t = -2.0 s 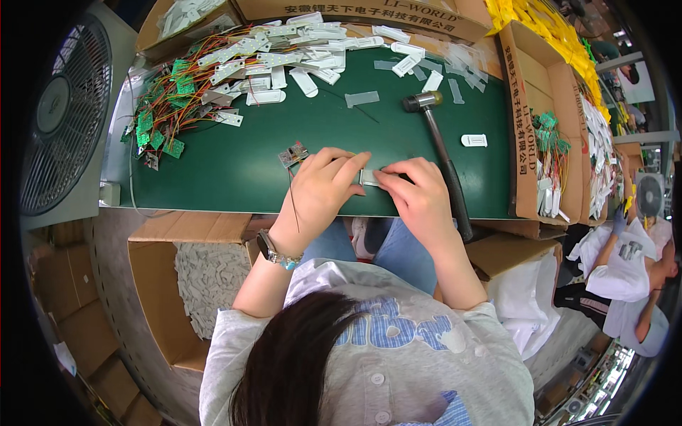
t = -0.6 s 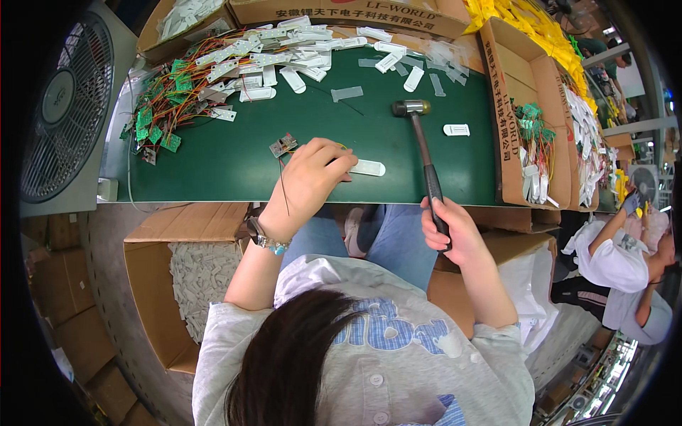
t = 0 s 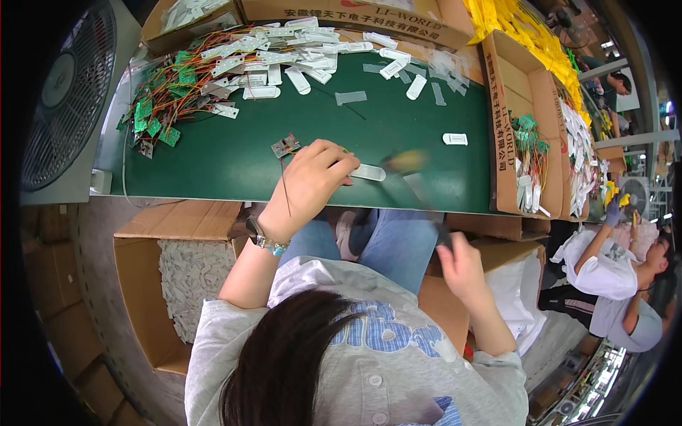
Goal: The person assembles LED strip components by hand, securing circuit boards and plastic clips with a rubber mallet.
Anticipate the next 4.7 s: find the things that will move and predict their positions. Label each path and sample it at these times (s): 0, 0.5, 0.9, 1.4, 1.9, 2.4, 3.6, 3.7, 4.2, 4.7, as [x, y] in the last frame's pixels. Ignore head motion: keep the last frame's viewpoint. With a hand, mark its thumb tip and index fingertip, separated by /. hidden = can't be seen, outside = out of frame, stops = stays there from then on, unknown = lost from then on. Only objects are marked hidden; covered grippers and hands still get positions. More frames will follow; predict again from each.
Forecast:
rubber mallet with black handle: [423, 199] [410, 206] [421, 206] [454, 182] [431, 152] [431, 193] [427, 157] stops
white LED module with wired circuit board: [367, 171] [364, 172] [366, 171] [365, 172] [364, 172] [361, 173] [531, 143] hidden hidden hidden
left hand: [345, 181]/[352, 163] [349, 183]/[342, 149] [349, 183]/[342, 150] [352, 184]/[340, 148] [347, 185]/[345, 152] [342, 185]/[343, 166] [304, 167]/[313, 148] [303, 166]/[312, 148] [312, 169]/[319, 156] [312, 171]/[318, 156]
right hand: [445, 243]/[451, 240] [423, 244]/[429, 237] [443, 247]/[448, 239] [446, 231]/[452, 225] [451, 192]/[456, 183] [454, 225]/[465, 204] [528, 143]/[534, 131] [469, 113]/[471, 99] [341, 62]/[345, 56] [340, 57]/[343, 53]

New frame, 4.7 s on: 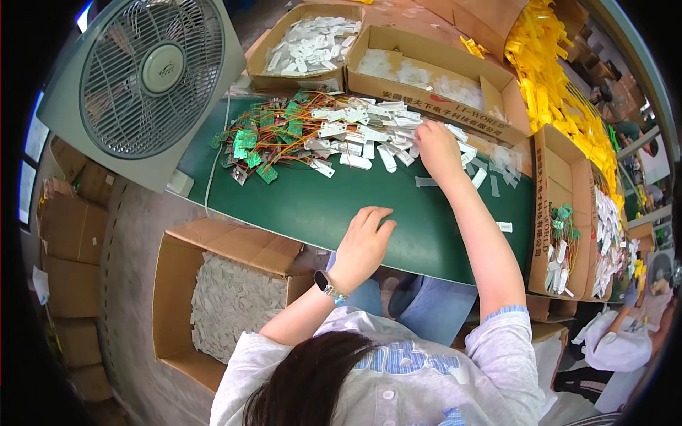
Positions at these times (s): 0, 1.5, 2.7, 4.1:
white plastic housing: hidden [431, 221] [413, 222] [418, 224]
LED strip with wired circuit board: hidden hidden outside [384, 200]
left hand: [383, 236]/[391, 225] [344, 119]/[344, 109] outside [380, 199]/[380, 195]
right hand: [418, 140]/[421, 137] [421, 246]/[424, 239] [415, 241]/[415, 228] [420, 240]/[427, 220]

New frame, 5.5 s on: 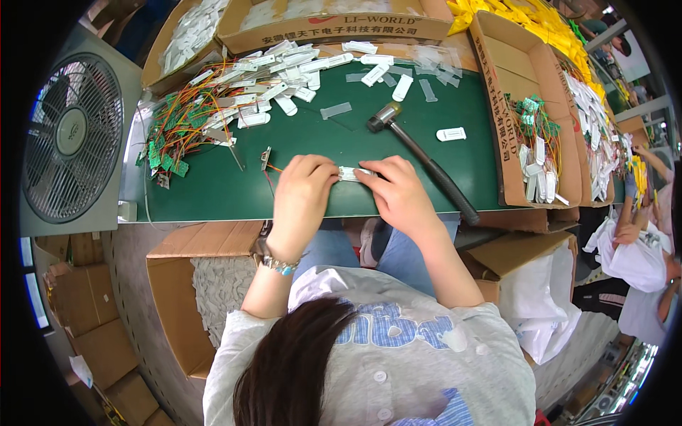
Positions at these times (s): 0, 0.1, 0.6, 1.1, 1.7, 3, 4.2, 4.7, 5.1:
white plastic housing: [354, 174] [351, 173] [343, 175] [340, 172] [338, 174] [358, 178] stops
LED strip with wired circuit board: [266, 160] [265, 158] [262, 159] [270, 156] [270, 162] [282, 154] stops
clear plastic cover: hidden hidden hidden hidden hidden hidden [399, 197] [403, 184] [378, 176]
left hand: [335, 178]/[335, 173] [326, 177]/[326, 172] [319, 179]/[321, 175] [319, 181]/[319, 176] [320, 189]/[321, 184] [338, 189]/[343, 172] [344, 191]/[346, 170] stops
right hand: [373, 189]/[358, 174] [373, 190]/[355, 174] [359, 195]/[344, 178] [346, 189]/[344, 178] [350, 190]/[344, 180] [384, 165]/[372, 162] [390, 209]/[390, 178] [407, 202]/[405, 180] [399, 187]/[389, 173]

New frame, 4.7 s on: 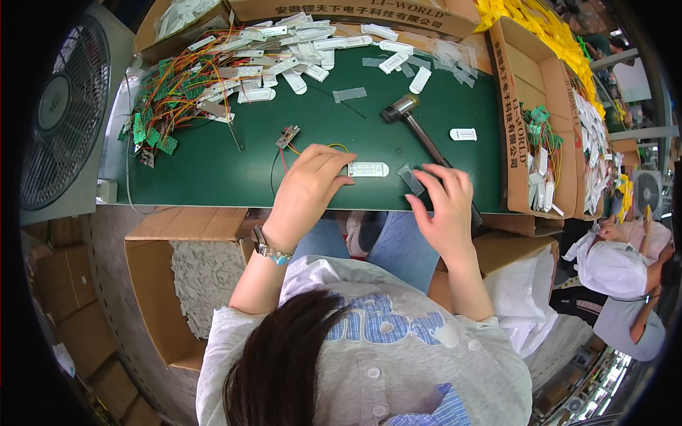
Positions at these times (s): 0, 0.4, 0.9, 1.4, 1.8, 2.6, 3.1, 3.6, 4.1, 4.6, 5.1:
rubber mallet with black handle: [435, 152] [435, 152] [435, 152] [435, 152] [438, 174] [444, 197] [443, 201] [411, 191] [422, 159] [430, 163] [430, 163]
white plastic housing: [369, 169] [369, 169] [367, 169] [369, 168] [371, 167] [370, 168] [371, 168] [368, 168] [365, 167] [348, 169] [361, 175]
clear plastic cover: [410, 179] [387, 169] [367, 169] [369, 168] [371, 167] [370, 168] [371, 168] [368, 168] [365, 167] [348, 169] [361, 175]
left hand: [349, 180]/[352, 156] [348, 181]/[351, 154] [350, 183]/[353, 154] [349, 182]/[351, 165] [350, 180]/[352, 163] [350, 181]/[352, 163] [353, 180]/[339, 151] [352, 183]/[336, 152] [344, 183]/[334, 153] [337, 175]/[339, 158] [348, 177]/[346, 170]
right hand: [411, 198]/[413, 175] [406, 182]/[399, 166] [382, 183]/[365, 169] [403, 176]/[391, 157] [441, 201]/[444, 195] [450, 228]/[456, 210] [438, 223]/[444, 207] [433, 216]/[434, 194] [430, 190]/[435, 165] [359, 174]/[353, 161] [373, 178]/[371, 165]

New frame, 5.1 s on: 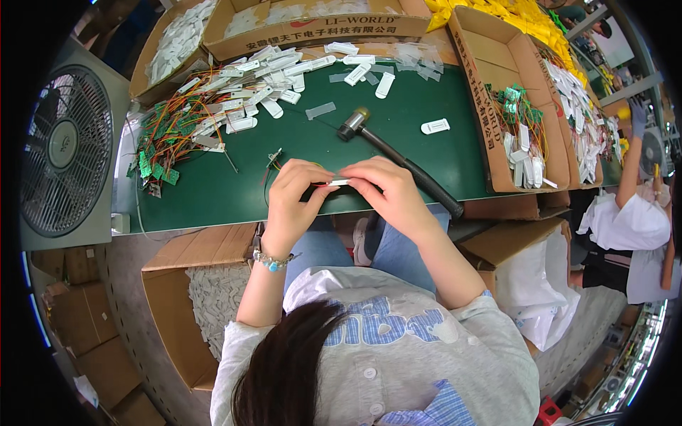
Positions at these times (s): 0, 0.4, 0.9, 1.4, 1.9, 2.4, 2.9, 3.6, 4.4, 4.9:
rubber mallet with black handle: [397, 158] [397, 163] [412, 193] [412, 171] [395, 154] stops
white plastic housing: [339, 182] [343, 183] [343, 182] [343, 165] [345, 183] [345, 187] [596, 103] hidden hidden hidden
LED strip with wired circuit board: [275, 159] [267, 163] [268, 162] [271, 159] [269, 159] [274, 169] [532, 66] hidden hidden hidden
clear plastic cover: [339, 182] [343, 183] [343, 182] [343, 165] [345, 183] [345, 187] hidden hidden hidden hidden
white plastic housing: [357, 73] [357, 73] [357, 73] [357, 73] [357, 73] [357, 73] [357, 73] [361, 79] [329, 179] [329, 179]
LED strip with wired circuit board: hidden hidden hidden hidden hidden hidden hidden hidden [149, 34] [209, 36]
left hand: [329, 186]/[325, 179] [322, 199]/[321, 180] [320, 198]/[308, 184] [326, 202]/[310, 179] [320, 184]/[315, 178] [321, 185]/[319, 179] [282, 184]/[279, 171] [276, 188]/[281, 171] [164, 43]/[161, 36] outside
right hand: [351, 183]/[347, 171] [415, 196]/[430, 182] [430, 230]/[430, 206] [437, 213]/[437, 186] [377, 186]/[372, 154] [338, 189]/[336, 178] [577, 91]/[580, 85] [371, 79]/[364, 68] [366, 190]/[356, 167] [362, 196]/[354, 178]

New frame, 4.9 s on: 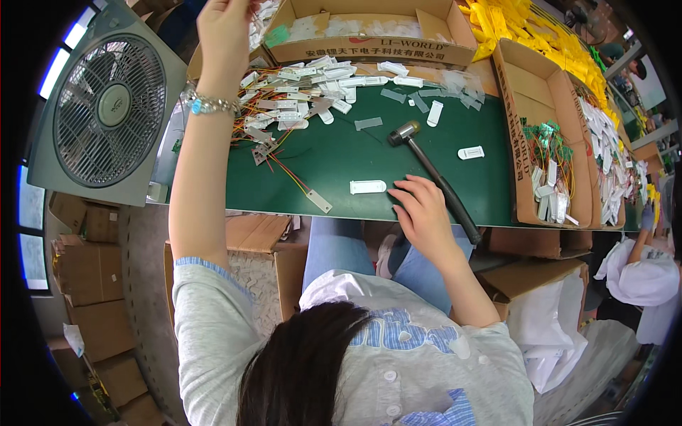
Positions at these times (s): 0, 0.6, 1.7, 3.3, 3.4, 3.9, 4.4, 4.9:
LED strip with wired circuit board: [276, 36] [280, 166] [286, 195] [297, 188] [297, 190] [301, 194] stops
left hand: outside [348, 176]/[349, 167] [351, 197]/[351, 190] [354, 204]/[364, 186] [355, 205]/[362, 184] [359, 207]/[367, 190] stops
right hand: [396, 209]/[391, 190] [382, 202]/[378, 176] [390, 207]/[371, 194] [390, 207]/[371, 199] [389, 205]/[371, 197] [400, 130]/[397, 130] [457, 103]/[457, 80] [459, 125]/[463, 113]

